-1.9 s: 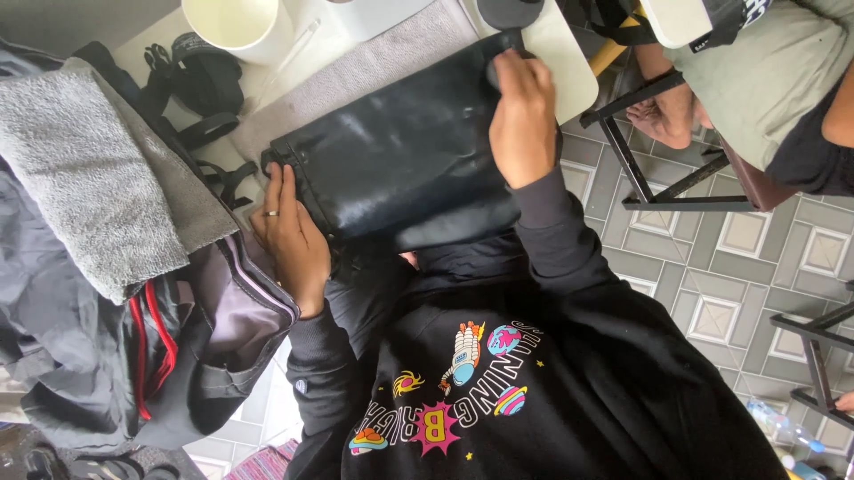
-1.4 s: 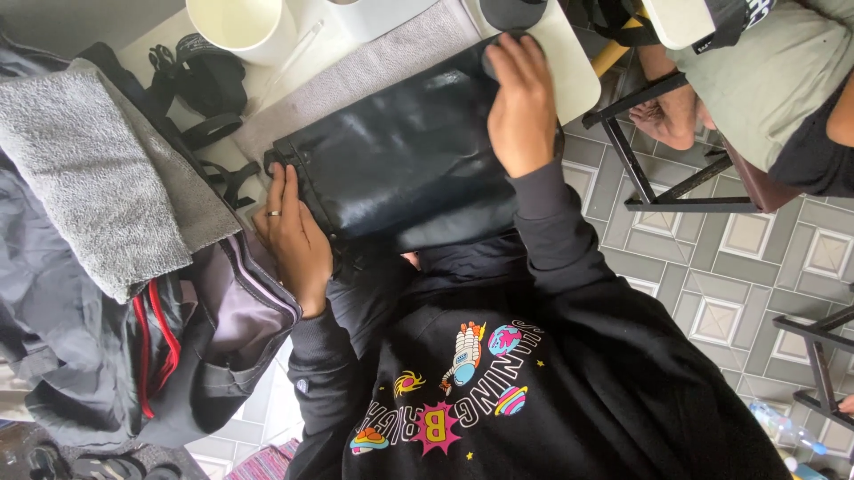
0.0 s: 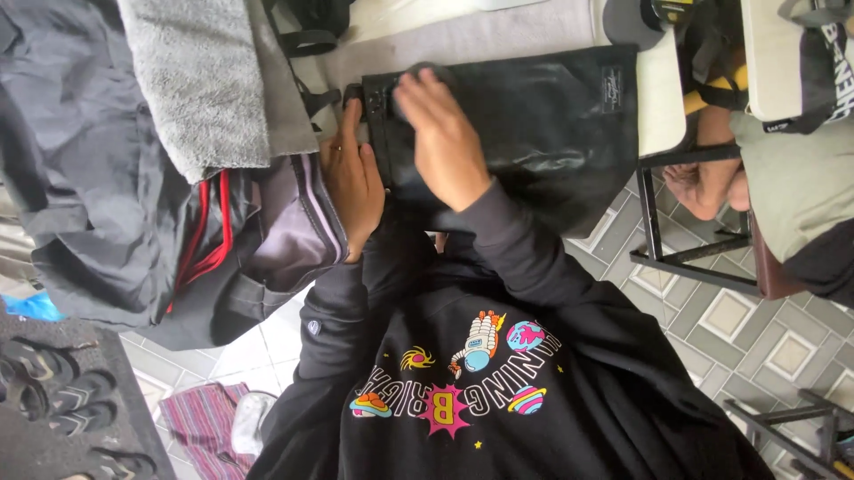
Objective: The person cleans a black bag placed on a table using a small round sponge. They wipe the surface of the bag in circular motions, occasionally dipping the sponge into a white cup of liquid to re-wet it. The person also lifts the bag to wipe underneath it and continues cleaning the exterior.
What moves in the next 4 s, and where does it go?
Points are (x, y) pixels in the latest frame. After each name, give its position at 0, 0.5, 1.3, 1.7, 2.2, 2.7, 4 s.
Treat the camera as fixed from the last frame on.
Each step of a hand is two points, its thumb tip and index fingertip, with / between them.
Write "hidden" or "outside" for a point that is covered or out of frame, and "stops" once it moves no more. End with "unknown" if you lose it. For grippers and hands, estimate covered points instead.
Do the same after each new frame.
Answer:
round dark gray sponge: (423, 85) (394, 115) (399, 158) (538, 137) (487, 158) (446, 141) (549, 148)
right hand: (425, 118)/(402, 91) (381, 142)/(355, 129) (415, 167)/(390, 168) (544, 155)/(513, 146) (505, 178)/(468, 174) (460, 162)/(427, 152) (561, 174)/(529, 161)

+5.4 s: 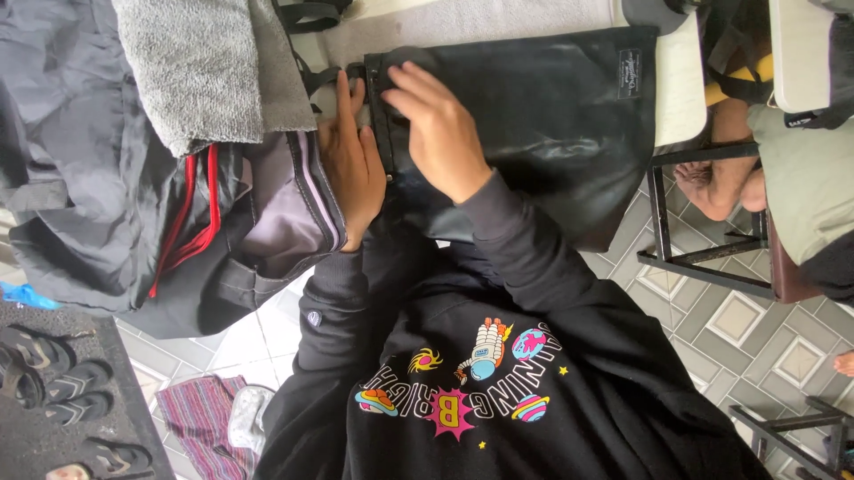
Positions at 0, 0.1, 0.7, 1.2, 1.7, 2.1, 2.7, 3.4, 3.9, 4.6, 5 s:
round dark gray sponge: (408, 73) (394, 106) (428, 155) (633, 140) (544, 140) (630, 103) (641, 123) (642, 140) (624, 42) (584, 118) (420, 115)
left hand: (360, 128)/(343, 78) (361, 128)/(344, 79) (361, 129)/(359, 86) (366, 128)/(363, 85) (366, 127)/(367, 83) (368, 132)/(374, 89) (366, 132)/(383, 94) (364, 131)/(383, 92) (370, 130)/(385, 90) (363, 133)/(379, 92) (363, 133)/(377, 92)
right hand: (424, 104)/(392, 99) (413, 113)/(385, 126) (444, 175)/(421, 183) (628, 165)/(603, 159) (543, 154)/(524, 151) (650, 127)/(632, 99) (637, 124)/(645, 128) (644, 144)/(646, 156) (628, 58)/(631, 60) (589, 136)/(590, 115) (439, 138)/(424, 116)

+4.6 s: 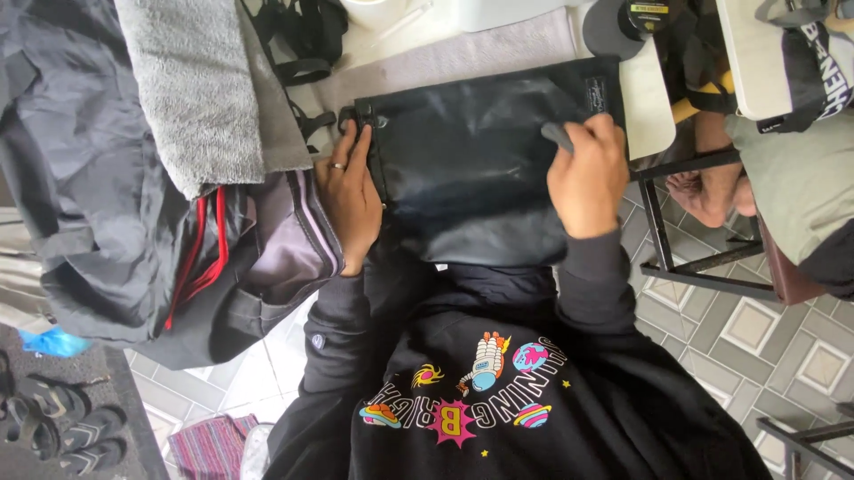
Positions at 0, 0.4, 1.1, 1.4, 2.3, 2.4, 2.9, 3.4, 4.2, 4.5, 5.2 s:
round dark gray sponge: (558, 137) (406, 146) (397, 129) (430, 187) (452, 148) (442, 121) (442, 175) (452, 155) (432, 157) (423, 127) (395, 130)
left hand: (354, 164)/(366, 127) (354, 164)/(365, 128) (353, 165)/(363, 125) (351, 164)/(363, 124) (353, 166)/(362, 127) (353, 165)/(362, 126) (352, 165)/(363, 125) (439, 180)/(450, 129) (456, 183)/(434, 149) (439, 151)/(426, 126) (412, 153)/(392, 120)
right hand: (564, 154)/(563, 134) (426, 165)/(409, 146) (410, 156)/(404, 133) (433, 205)/(430, 187) (465, 167)/(451, 150) (452, 141)/(439, 125) (460, 192)/(439, 178) (452, 178)/(446, 150) (511, 167)/(506, 146) stops

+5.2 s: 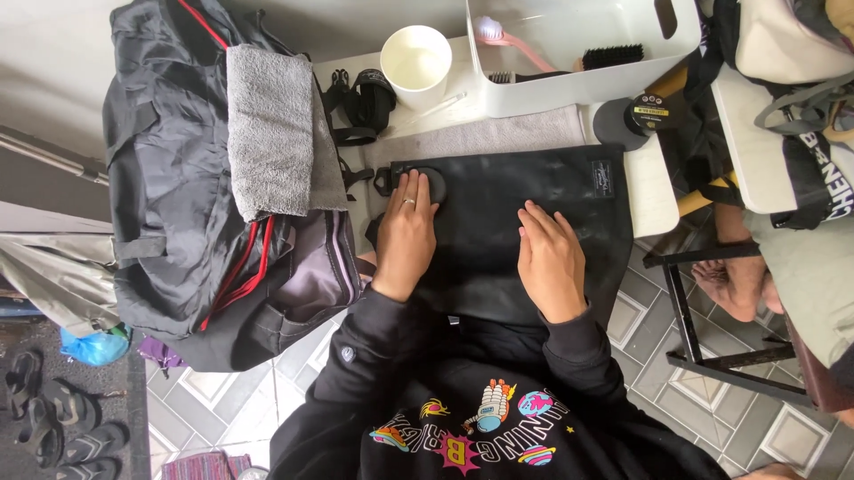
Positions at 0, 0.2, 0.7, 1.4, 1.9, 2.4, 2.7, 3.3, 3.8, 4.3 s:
round dark gray sponge: (423, 187) (431, 215) (439, 184) (478, 202) (475, 231) (475, 180) (457, 228) (427, 210) (483, 183) (487, 226)
left hand: (435, 206)/(421, 178) (444, 233)/(431, 209) (452, 205)/(438, 177) (491, 220)/(483, 190) (490, 249)/(483, 220) (489, 202)/(483, 173) (471, 245)/(465, 218) (441, 231)/(432, 205) (495, 204)/(491, 175) (476, 252)/(463, 209)
right hand: (522, 229)/(521, 210) (523, 229)/(522, 211) (524, 230)/(521, 210) (532, 231)/(521, 212) (533, 231)/(521, 212) (535, 231)/(519, 212) (536, 232)/(521, 212) (533, 232)/(521, 212) (531, 230)/(520, 209) (485, 268)/(488, 220)

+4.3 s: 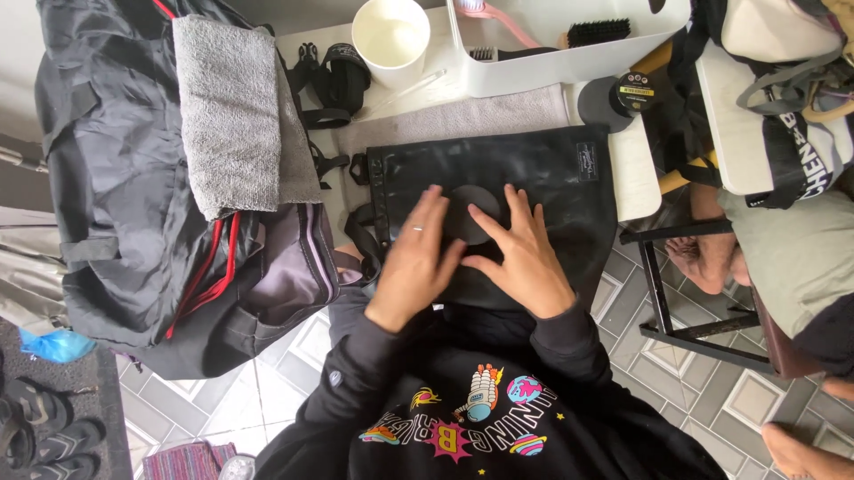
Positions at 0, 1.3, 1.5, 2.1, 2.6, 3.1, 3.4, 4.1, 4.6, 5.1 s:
round dark gray sponge: (470, 215) (499, 161) (435, 189) (465, 168) (506, 210) (426, 185) (526, 173) (539, 174) (445, 199) (433, 159)
left hand: (459, 243)/(444, 198) (407, 216)/(398, 187) (399, 217)/(398, 189) (407, 217)/(395, 187) (390, 223)/(394, 188) (390, 221)/(395, 187) (389, 224)/(395, 189) (411, 217)/(395, 188) (435, 229)/(394, 188) (432, 226)/(375, 178)
right hand: (467, 257)/(470, 208) (481, 173)/(489, 157) (426, 209)/(424, 193) (451, 179)/(450, 169) (498, 220)/(494, 204) (431, 198)/(420, 189) (524, 184)/(533, 164) (543, 181)/(541, 170) (445, 204)/(439, 195) (446, 166)/(440, 152)

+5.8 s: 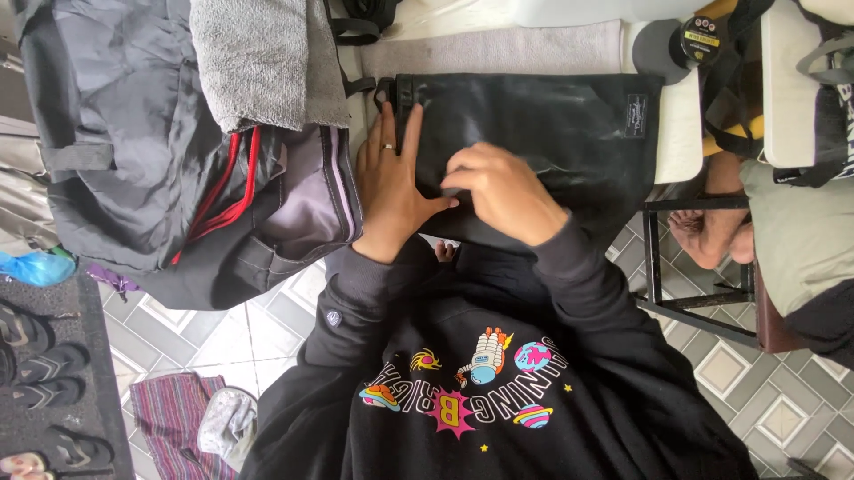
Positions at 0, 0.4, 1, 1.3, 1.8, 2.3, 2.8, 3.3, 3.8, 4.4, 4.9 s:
round dark gray sponge: (456, 183) (467, 135) (561, 159) (543, 176) (537, 142) (552, 113) (625, 92) (493, 143) (494, 89) (421, 87) (521, 158)
left hand: (448, 208)/(408, 103) (456, 202)/(413, 112) (463, 197)/(414, 109) (462, 195)/(416, 109) (464, 195)/(416, 108) (469, 187)/(415, 108) (470, 187)/(415, 107) (462, 189)/(416, 110) stops
right hand: (468, 170)/(445, 181) (488, 135)/(467, 124) (578, 169)/(560, 153) (555, 178)/(535, 171) (559, 155)/(553, 132) (570, 132)/(550, 110) (630, 111)/(624, 84) (514, 139)/(489, 136) (510, 107)/(490, 85) (436, 93)/(420, 75) (540, 158)/(517, 156)

